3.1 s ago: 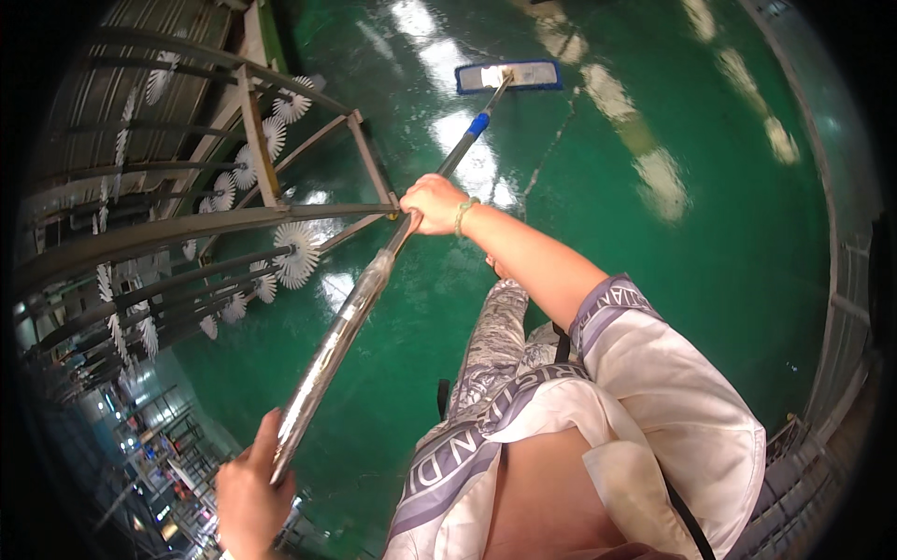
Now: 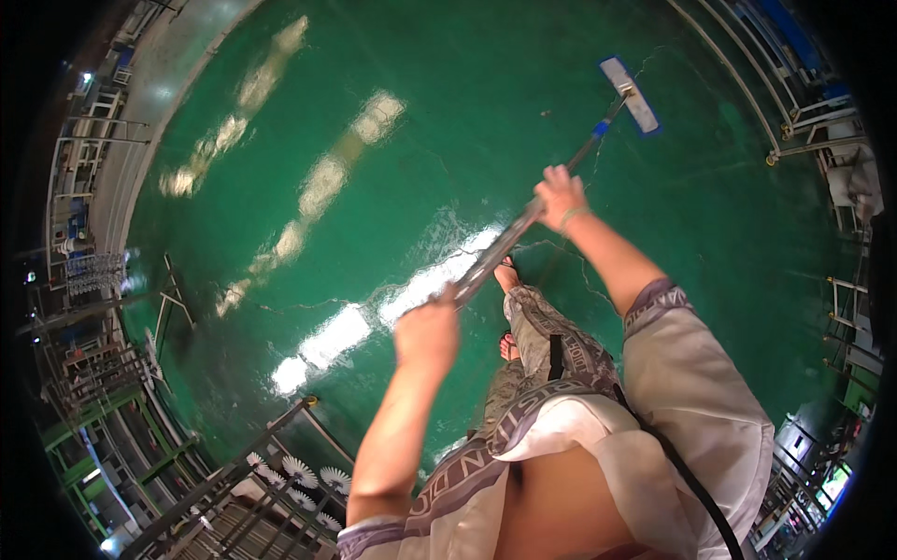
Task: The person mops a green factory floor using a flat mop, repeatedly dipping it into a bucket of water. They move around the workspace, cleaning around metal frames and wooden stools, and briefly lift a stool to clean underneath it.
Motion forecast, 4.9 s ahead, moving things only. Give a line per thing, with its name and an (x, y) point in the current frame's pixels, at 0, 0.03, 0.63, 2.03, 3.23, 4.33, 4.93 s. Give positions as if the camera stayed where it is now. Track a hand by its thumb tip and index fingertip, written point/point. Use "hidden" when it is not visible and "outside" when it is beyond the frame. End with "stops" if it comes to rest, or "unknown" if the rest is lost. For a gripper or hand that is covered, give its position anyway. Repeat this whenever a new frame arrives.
flat mop with metal handle and blue-edged head: (516, 230) (508, 243) (495, 397) (634, 394) (763, 289) outside (677, 497)
left hand: (443, 314)/(447, 285) (426, 335)/(433, 306) outside outside (756, 331)/(753, 325) outside outside
right hand: (537, 216)/(541, 188) (528, 231)/(531, 204) (459, 465)/(451, 458) (591, 474)/(592, 475) (754, 285)/(759, 257) (574, 545)/(570, 545) (649, 436)/(649, 436)

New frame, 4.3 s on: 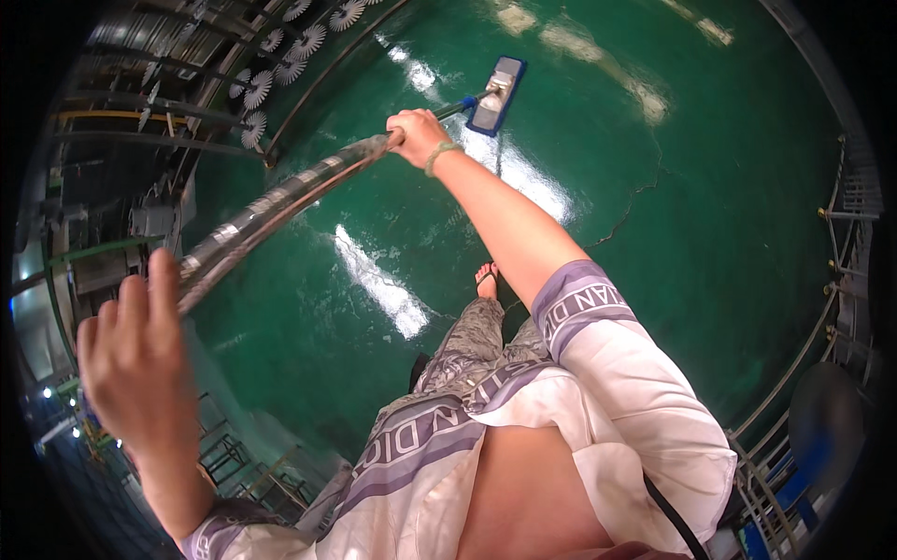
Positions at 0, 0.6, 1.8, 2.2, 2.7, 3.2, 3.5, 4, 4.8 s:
flat mop with metal handle and blue-edged head: (367, 150) (589, 213) (225, 302) (233, 176) (279, 121) (199, 236) (157, 235) (145, 230) (352, 257)
left hand: (145, 304)/(154, 255) (387, 266)/(408, 230) (158, 438)/(135, 410) (162, 264)/(145, 254) (189, 202)/(176, 195) (127, 323)/(113, 319) (90, 338)/(81, 316) (63, 328)/(55, 312) (235, 230)/(226, 203)
right hand: (386, 149)/(389, 139) (594, 201)/(596, 198) (275, 270)/(265, 269) (275, 167)/(271, 163) (339, 105)/(338, 109) (256, 218)/(254, 209) (199, 230)/(194, 223) (169, 228)/(171, 216) (404, 270)/(413, 272)

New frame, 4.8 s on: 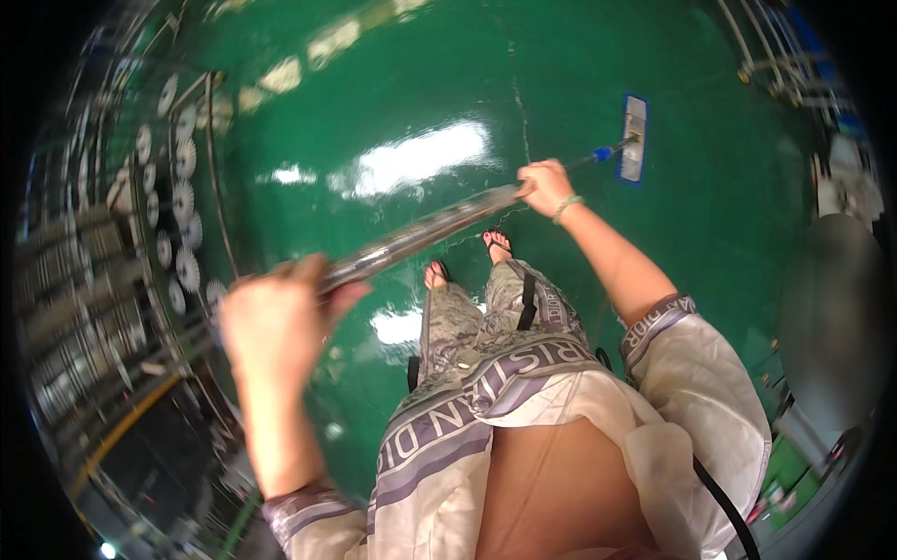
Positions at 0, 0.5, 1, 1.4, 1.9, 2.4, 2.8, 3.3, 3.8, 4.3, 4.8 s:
flat mop with metal handle and blue-edged head: (493, 200) (482, 221) (312, 383) (457, 402) (691, 285) (652, 321) (479, 391) (528, 446) (588, 428) (446, 460) (343, 481)
left hand: (363, 293)/(315, 281) (371, 295)/(347, 280) outside outside (631, 310)/(628, 289) (581, 354)/(584, 332) (354, 547)/(340, 525) outside/(424, 546) (529, 490)/(548, 477) (379, 547)/(387, 540) outside
right hand: (518, 192)/(526, 185) (504, 209)/(502, 196) (322, 363)/(325, 342) (445, 358)/(454, 339) (652, 290)/(666, 276) (574, 392)/(582, 385) (515, 374)/(528, 355) (548, 400)/(551, 400) (602, 395)/(616, 385) (478, 385)/(496, 375) (345, 420)/(341, 399)

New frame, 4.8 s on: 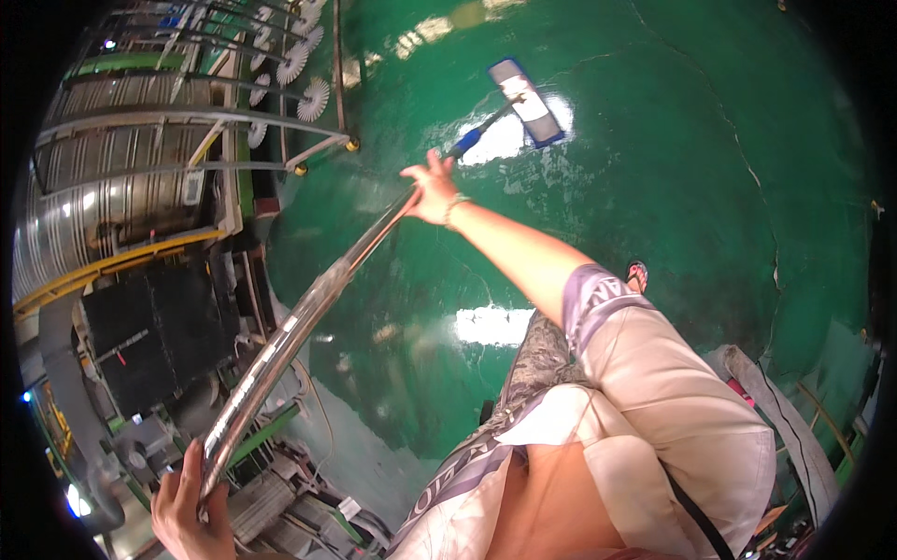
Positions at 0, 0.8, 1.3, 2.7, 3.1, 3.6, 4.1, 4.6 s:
flat mop with metal handle and blue-edged head: (343, 269) (565, 429) (667, 349) (741, 408) (753, 386) (781, 390) (772, 351) (668, 395)
left hand: (223, 497)/(191, 450) outside (538, 460)/(601, 432) (770, 431)/(779, 425) (780, 460)/(803, 448) unknown
right hand: (398, 216)/(406, 176) (607, 336)/(620, 328) (678, 308)/(689, 310) (729, 387)/(731, 390) (740, 344)/(743, 351) (751, 321)/(754, 331) (733, 254)/(739, 263) (672, 285)/(686, 292)

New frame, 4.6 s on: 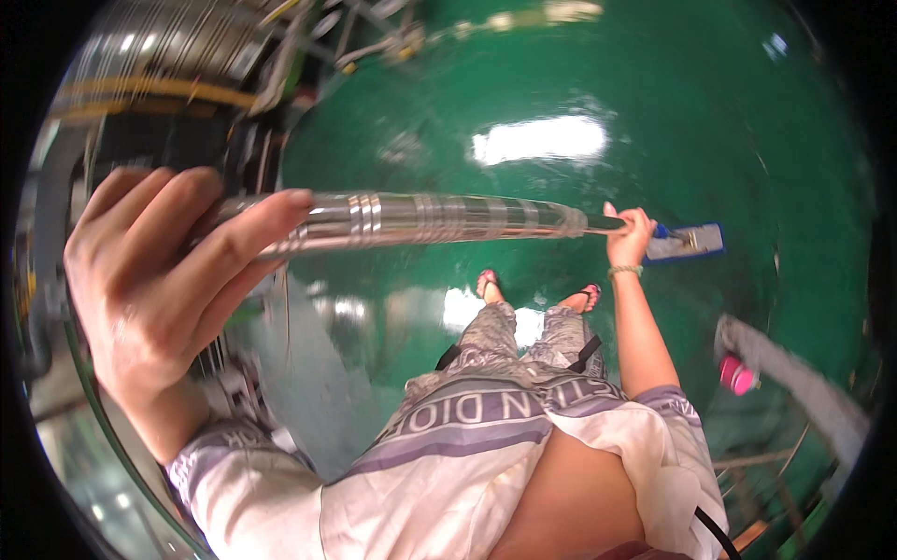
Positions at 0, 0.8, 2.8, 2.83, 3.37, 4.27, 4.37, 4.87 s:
flat mop with metal handle and blue-edged head: (561, 221) (241, 346) (190, 311) (186, 314) (188, 283) (243, 186) (201, 142) (188, 165)
left hand: (265, 287)/(284, 197) (151, 528)/(122, 490) (131, 384)/(134, 373) (127, 388)/(129, 377) (133, 379)/(131, 368) unknown
right hand: (603, 209)/(618, 221) (327, 276)/(325, 264) (239, 278)/(233, 274) (237, 281)/(231, 277) (248, 232)/(248, 226) (257, 131)/(262, 120) (273, 115)/(278, 105) (270, 138)/(273, 130)

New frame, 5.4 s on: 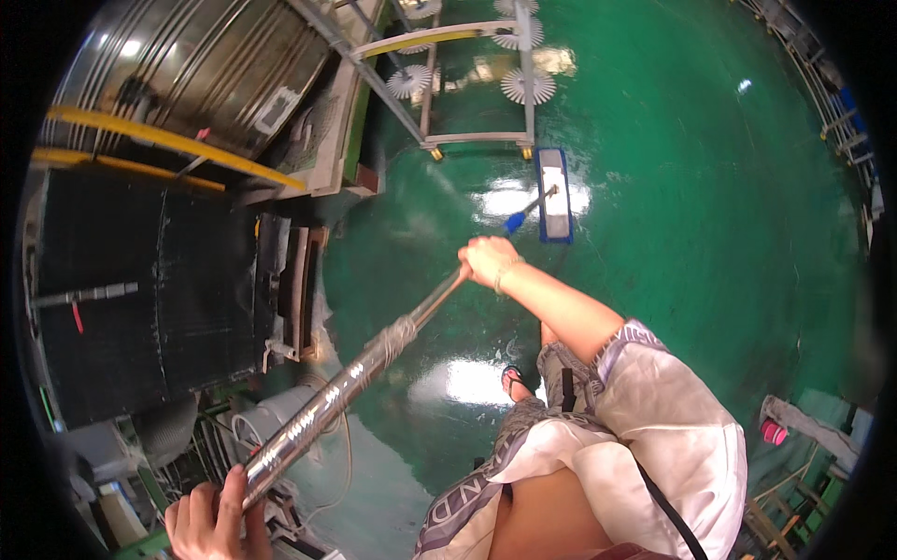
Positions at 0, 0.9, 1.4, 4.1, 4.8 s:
flat mop with metal handle and blue-edged head: (401, 332) (550, 395) (686, 446) outside (466, 506)
left hand: (256, 506)/(236, 473) (343, 505)/(389, 501) (702, 513)/(742, 486) unknown
right hand: (463, 272)/(471, 265) (572, 363)/(578, 359) (669, 425)/(670, 422) outside (436, 433)/(427, 428)

